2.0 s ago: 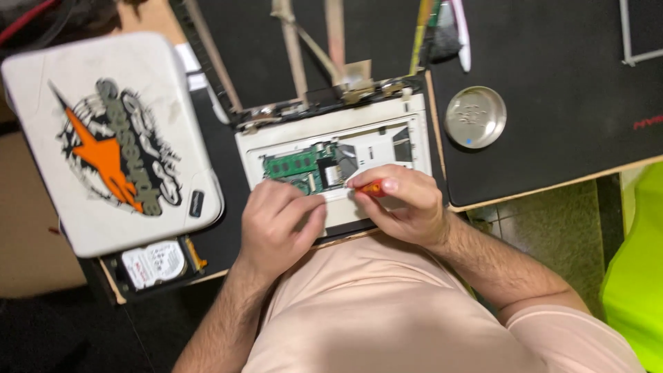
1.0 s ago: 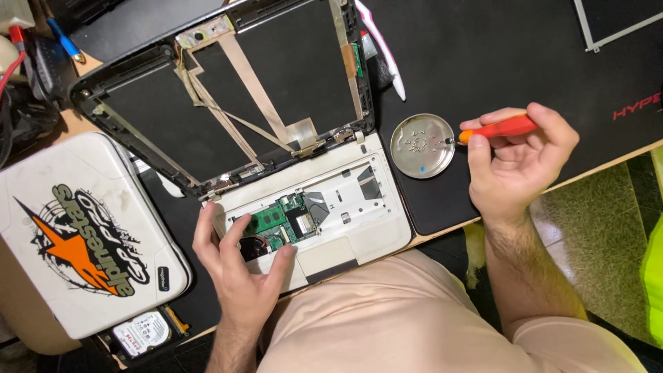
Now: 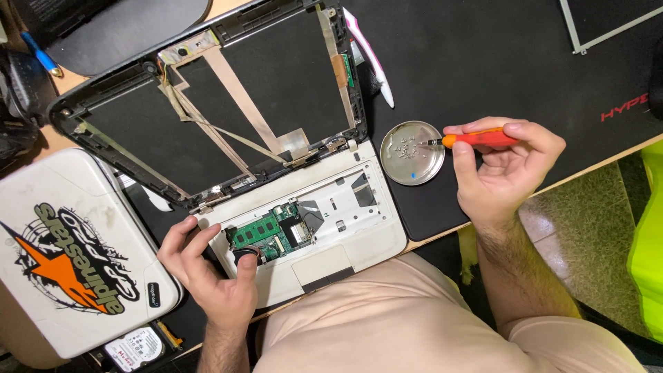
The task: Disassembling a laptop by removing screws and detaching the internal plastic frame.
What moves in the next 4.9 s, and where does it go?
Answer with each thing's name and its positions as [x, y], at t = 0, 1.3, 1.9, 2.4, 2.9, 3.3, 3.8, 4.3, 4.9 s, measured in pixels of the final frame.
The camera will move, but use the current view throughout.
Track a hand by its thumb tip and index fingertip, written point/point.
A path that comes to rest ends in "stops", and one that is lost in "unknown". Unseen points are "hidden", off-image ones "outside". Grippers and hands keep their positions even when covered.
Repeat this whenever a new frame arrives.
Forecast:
orange-red screwdriver: [481, 139] [470, 139] [461, 144] [281, 210] [218, 211] [223, 216] [221, 229] [218, 235] [224, 234]
left hand: [248, 255]/[217, 228] [241, 254]/[217, 231] [246, 252]/[225, 242] [243, 252]/[212, 248] [234, 248]/[214, 245] [229, 248]/[223, 248] [230, 246]/[222, 248] [238, 245]/[215, 245] [263, 245]/[228, 241]
right hand: [459, 137]/[509, 131] [453, 141]/[502, 132] [443, 143]/[489, 135] [284, 222]/[292, 185] [226, 219]/[214, 186] [231, 225]/[223, 193] [231, 240]/[222, 211] [228, 244]/[219, 225] [232, 233]/[215, 244]

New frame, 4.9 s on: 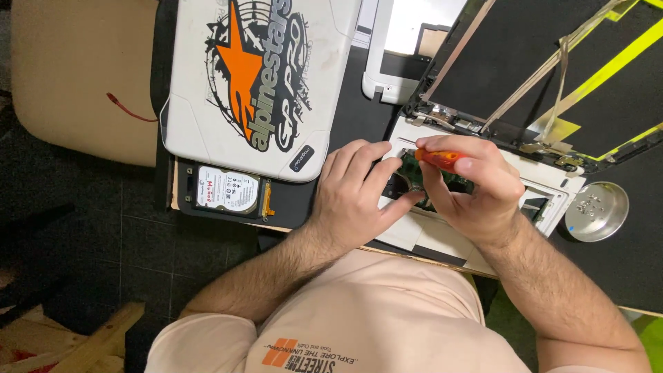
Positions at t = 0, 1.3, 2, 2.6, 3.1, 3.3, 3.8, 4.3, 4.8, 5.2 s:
orange-red screwdriver: [439, 159] [434, 163] [433, 166] [431, 162] [422, 157] [427, 159] [424, 155] [411, 158] [409, 156] [413, 160]
left hand: [421, 190]/[396, 164] [422, 191]/[395, 165] [421, 192]/[395, 165] [420, 190]/[394, 164] [416, 188]/[395, 164] [416, 186]/[396, 161] [410, 185]/[395, 162] [403, 185]/[388, 167] stops
right hand: [419, 161]/[459, 163] [411, 163]/[443, 168] [411, 165]/[441, 172] [412, 162]/[441, 167] [412, 158]/[429, 159] [415, 156]/[435, 158] [415, 150]/[429, 149] [419, 157]/[452, 167] [414, 153]/[465, 166] [419, 161]/[452, 169]

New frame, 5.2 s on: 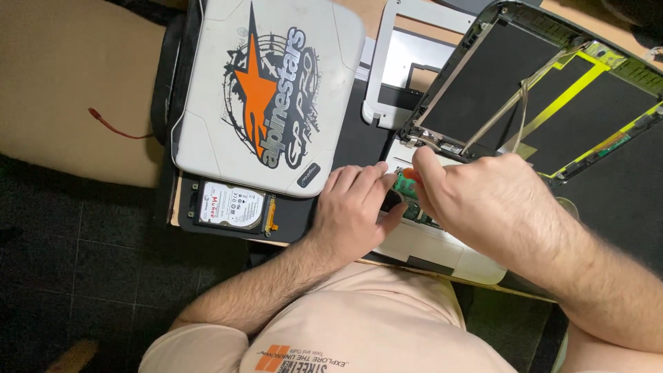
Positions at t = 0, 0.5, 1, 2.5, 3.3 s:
right hand: [417, 175]/[445, 181] [418, 172]/[448, 159] [406, 168]/[441, 181] [405, 165]/[433, 179] [435, 178]/[420, 175]

